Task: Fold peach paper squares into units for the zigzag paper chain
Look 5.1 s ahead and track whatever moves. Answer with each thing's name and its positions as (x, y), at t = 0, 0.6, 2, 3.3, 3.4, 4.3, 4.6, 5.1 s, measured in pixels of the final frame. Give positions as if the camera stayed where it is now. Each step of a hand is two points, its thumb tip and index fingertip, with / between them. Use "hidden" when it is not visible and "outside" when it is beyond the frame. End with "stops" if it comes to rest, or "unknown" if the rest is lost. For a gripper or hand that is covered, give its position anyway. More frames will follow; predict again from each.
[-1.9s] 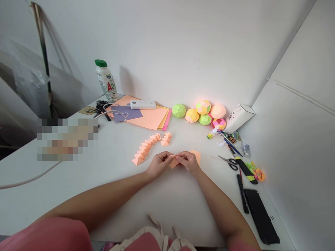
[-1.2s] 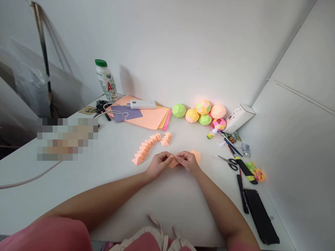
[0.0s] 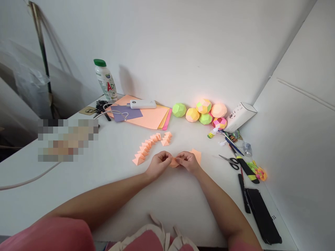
left hand: (172, 158)/(171, 161) (174, 158)/(172, 161) (173, 158)/(171, 161) (176, 158)/(174, 157) (176, 158)/(175, 157) (177, 159)/(180, 159) stops

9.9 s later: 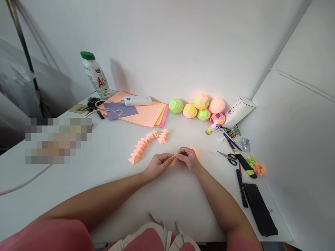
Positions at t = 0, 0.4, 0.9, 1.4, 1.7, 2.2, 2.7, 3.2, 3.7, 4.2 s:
left hand: (174, 158)/(177, 163) (174, 157)/(177, 161) (174, 157)/(176, 159) (174, 156)/(172, 161) (173, 156)/(171, 160) (174, 156)/(173, 160) (172, 156)/(171, 160) (172, 155)/(169, 160) (170, 152)/(170, 153) (169, 150)/(169, 154)
right hand: (177, 155)/(178, 157) (180, 152)/(177, 155) (176, 155)/(177, 158) (175, 156)/(176, 158) (177, 154)/(178, 156) (175, 155)/(176, 157) (181, 149)/(181, 152) (178, 151)/(179, 155) (181, 148)/(181, 152) (176, 154)/(175, 155)

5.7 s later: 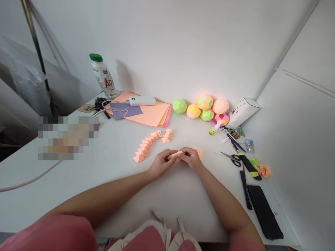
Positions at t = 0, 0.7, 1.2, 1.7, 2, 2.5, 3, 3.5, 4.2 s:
left hand: (177, 156)/(178, 154) (178, 157)/(182, 158) (178, 157)/(181, 160) (178, 157)/(179, 162) (178, 157)/(177, 154) (176, 154)/(175, 150) (175, 153)/(174, 149) (176, 154)/(175, 154) (177, 154)/(174, 157)

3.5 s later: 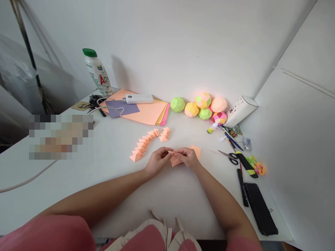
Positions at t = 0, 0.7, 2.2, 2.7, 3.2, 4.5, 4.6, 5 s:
left hand: (174, 153)/(173, 153) (174, 152)/(172, 156) (171, 153)/(169, 156) (170, 151)/(168, 154) (170, 149)/(166, 147) (174, 155)/(174, 148) stops
right hand: (176, 154)/(173, 154) (176, 154)/(173, 154) (179, 154)/(179, 156) (180, 153)/(180, 155) (179, 151)/(179, 152) (177, 153)/(176, 151) stops

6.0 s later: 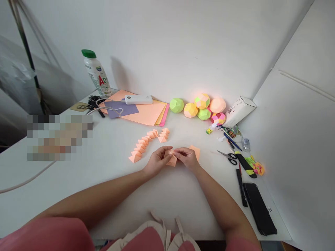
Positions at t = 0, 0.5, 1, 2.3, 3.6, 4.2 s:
left hand: (173, 155)/(172, 149) (173, 155)/(173, 151) (174, 156)/(174, 153) (172, 153)/(175, 155) (172, 155)/(175, 158) (172, 154)/(174, 157)

